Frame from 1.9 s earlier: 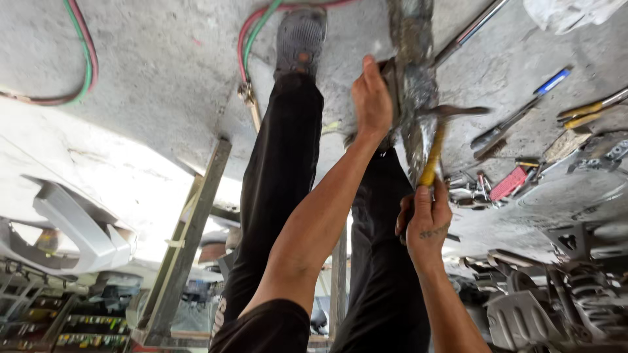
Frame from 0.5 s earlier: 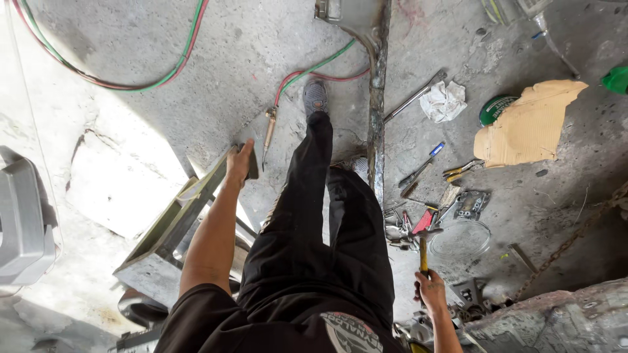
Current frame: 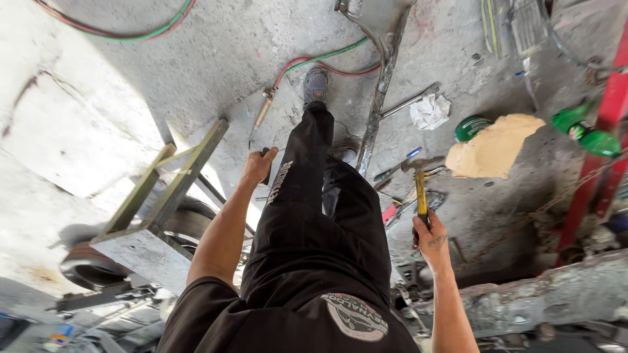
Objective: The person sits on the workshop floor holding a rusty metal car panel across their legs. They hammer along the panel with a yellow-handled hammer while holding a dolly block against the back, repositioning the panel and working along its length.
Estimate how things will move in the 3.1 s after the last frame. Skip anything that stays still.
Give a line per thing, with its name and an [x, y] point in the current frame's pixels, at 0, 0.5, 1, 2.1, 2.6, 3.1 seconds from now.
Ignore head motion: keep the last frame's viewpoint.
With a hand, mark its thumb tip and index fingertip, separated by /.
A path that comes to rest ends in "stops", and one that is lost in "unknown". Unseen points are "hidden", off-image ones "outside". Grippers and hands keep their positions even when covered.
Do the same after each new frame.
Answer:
yellow-handled hammer: [421, 196] [483, 180] [469, 97] [406, 49] [420, 12] outside
steel dolly block: [266, 167] [267, 167] [315, 114] [366, 50] [372, 50] [373, 41]
left hand: [276, 148]/[267, 160] [263, 140]/[268, 157] [291, 102]/[314, 103] [360, 54]/[375, 64] [356, 41]/[368, 43] [353, 31]/[371, 34]
right hand: [415, 218]/[415, 220] [478, 194]/[471, 187] [477, 118]/[477, 104] [432, 45]/[442, 24] [433, 29]/[433, 13] outside

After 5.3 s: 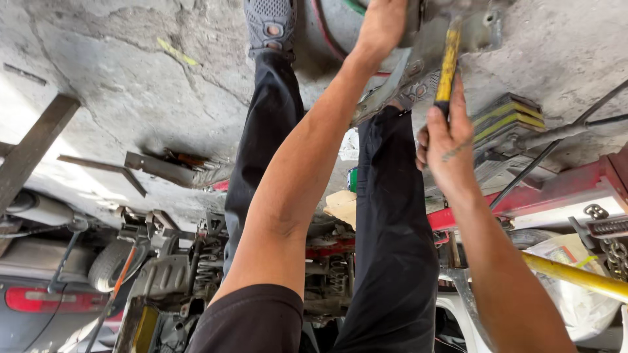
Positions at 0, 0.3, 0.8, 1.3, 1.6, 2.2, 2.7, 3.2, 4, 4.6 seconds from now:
yellow-handled hammer: [447, 71] [517, 99] [456, 123] [394, 102] [444, 134] [419, 129] [461, 152] [403, 138] [444, 57] outside
steel dolly block: [412, 20] [404, 57] [375, 60] [358, 55] [371, 64] [369, 80] [375, 83] [385, 88] [473, 81] [541, 50]
left hand: outside [405, 31]/[404, 42] [370, 35]/[368, 41] [357, 31]/[363, 43] [368, 39]/[366, 48] [375, 60]/[368, 68] [373, 68]/[371, 74] [384, 77]/[381, 79] [451, 72]/[471, 46] [500, 64]/[522, 35]
right hand: [437, 116]/[463, 78] [482, 124]/[519, 110] [443, 132]/[479, 129] [378, 138]/[406, 110] [419, 145]/[453, 139] [399, 159]/[424, 136] [428, 170]/[448, 160] [390, 163]/[401, 141] [531, 75]/[468, 41] [481, 18]/outside

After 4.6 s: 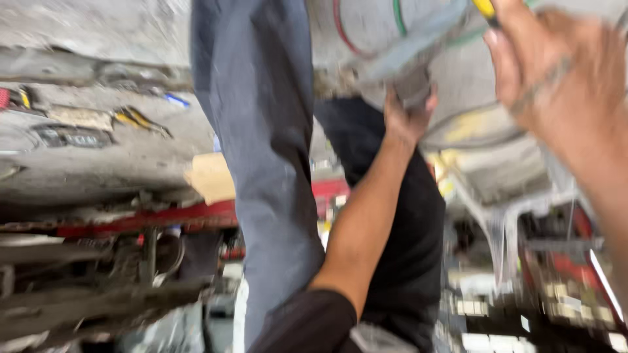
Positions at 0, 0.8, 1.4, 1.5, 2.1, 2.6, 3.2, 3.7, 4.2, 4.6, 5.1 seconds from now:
yellow-handled hammer: [485, 10] [474, 4] [468, 49] [465, 55] [455, 135] [449, 179] [505, 175] [319, 236] [312, 264] [330, 138] [394, 132]
steel dolly block: [412, 88] [422, 83] [422, 80] [419, 77] [378, 85] [150, 188] [179, 303] [259, 265] [226, 298] [228, 159] [226, 163]
left hand: [387, 85]/[405, 72] [404, 74]/[426, 61] [410, 63]/[437, 48] [404, 62]/[434, 55] [383, 32]/[377, 26] [123, 166]/[124, 150] [188, 312]/[167, 282] [261, 287]/[252, 258] [225, 333]/[224, 303] [228, 187]/[220, 153] [226, 181]/[225, 150]
right hand: [493, 60]/[491, 23] [492, 62]/[501, 11] [521, 108]/[500, 68] [491, 101]/[487, 65] [423, 185]/[420, 201] [435, 193]/[431, 194] [481, 191]/[495, 177] [338, 259]/[340, 244] [313, 300]/[317, 278] [335, 178]/[345, 162] [380, 140]/[380, 145]

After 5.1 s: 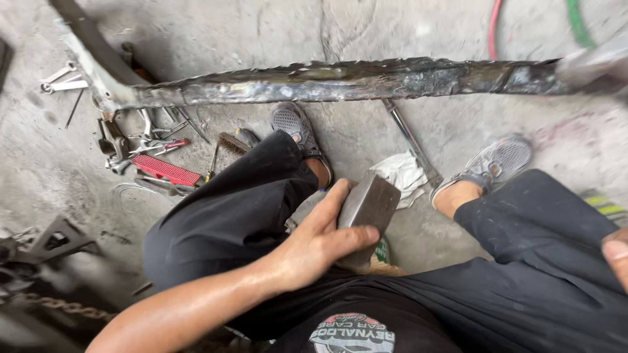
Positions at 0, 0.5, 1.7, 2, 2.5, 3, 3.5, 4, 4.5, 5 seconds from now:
yellow-handled hammer: [622, 235] outside [411, 163] [390, 158] [393, 169] stops
steel dolly block: [369, 216] [354, 192] [420, 205] [403, 187] stops
long rusty metal car panel: [334, 81] [334, 81] [355, 38] [345, 31] [344, 58] [343, 64] [346, 92] [345, 93] [322, 82] [350, 85]
left hand: [370, 234]/[369, 200] [374, 154]/[371, 130] [271, 20]/[291, 32] [189, 9]/[218, 33] [209, 38]/[216, 35] [240, 55]/[236, 50] [269, 79]/[276, 79] [267, 85]/[276, 85] [284, 85]/[291, 75] [300, 90]/[310, 85]
right hand: [593, 253]/[596, 263] outside [393, 165]/[406, 152] [384, 163]/[400, 135] [494, 10]/[480, 18] [557, 39]/[590, 9] [500, 94]/[500, 81] [484, 87]/[487, 80] [482, 59]/[489, 58] [483, 80]/[480, 77]

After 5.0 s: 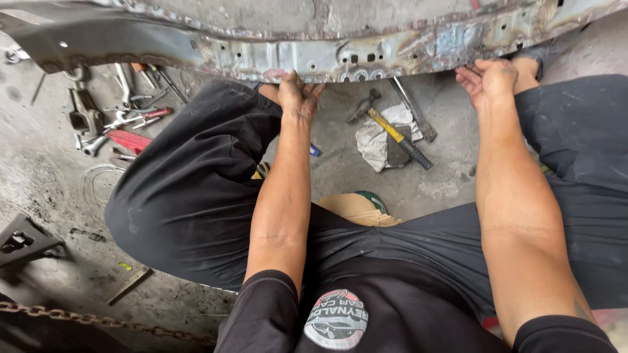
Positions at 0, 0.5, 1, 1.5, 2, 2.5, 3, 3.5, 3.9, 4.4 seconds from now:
yellow-handled hammer: [392, 130] [392, 130] [404, 117] [412, 121] [410, 127] [410, 129] [412, 129] [422, 134] [515, 140] [515, 95]
steel dolly block: [398, 146] [398, 146] [398, 146] [398, 146] [398, 146] [398, 146] [398, 146] [398, 146] [403, 132] [395, 133]
left hand: [291, 64]/[300, 63] [297, 73]/[311, 77] [337, 64]/[351, 69] [344, 43]/[360, 42] [330, 48]/[351, 39] [338, 58]/[358, 54] [358, 55]/[370, 55] [344, 80]/[365, 87] [427, 156]/[414, 129] [409, 153]/[399, 128]
right hand: [476, 43]/[472, 42] [401, 109]/[413, 112] [410, 129]/[419, 115] [427, 135]/[429, 124] [424, 148]/[424, 137] [425, 152]/[425, 141] [427, 149]/[423, 135] [430, 152]/[437, 143] [525, 170]/[526, 142] [511, 131]/[522, 99]

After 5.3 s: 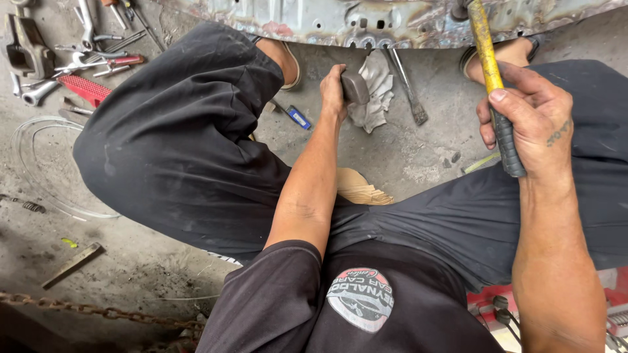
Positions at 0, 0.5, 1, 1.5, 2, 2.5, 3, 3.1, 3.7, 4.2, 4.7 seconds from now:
yellow-handled hammer: [490, 69] [493, 65] [442, 82] [440, 88] [464, 90] [430, 90] [406, 73] [402, 71] [422, 68] [378, 84] [451, 61]
steel dolly block: [354, 88] [353, 68] hidden hidden hidden hidden hidden hidden hidden hidden hidden
left hand: [341, 56]/[349, 62] [330, 56]/[342, 56] [348, 49]/[368, 43] [371, 49]/[375, 44] [367, 46]/[372, 43] [369, 40]/[373, 34] [362, 32]/[369, 25] [360, 26]/[368, 19] [358, 34]/[365, 26] [339, 33]/[349, 29] [352, 48]/[362, 44]
right hand: [494, 93]/[487, 71] [471, 108]/[479, 72] [435, 106]/[444, 87] [437, 115]/[446, 92] [445, 106]/[473, 73] [428, 105]/[443, 68] [408, 96]/[415, 66] [410, 98]/[414, 69] [423, 93]/[429, 65] [387, 112]/[393, 81] [442, 89]/[448, 69]

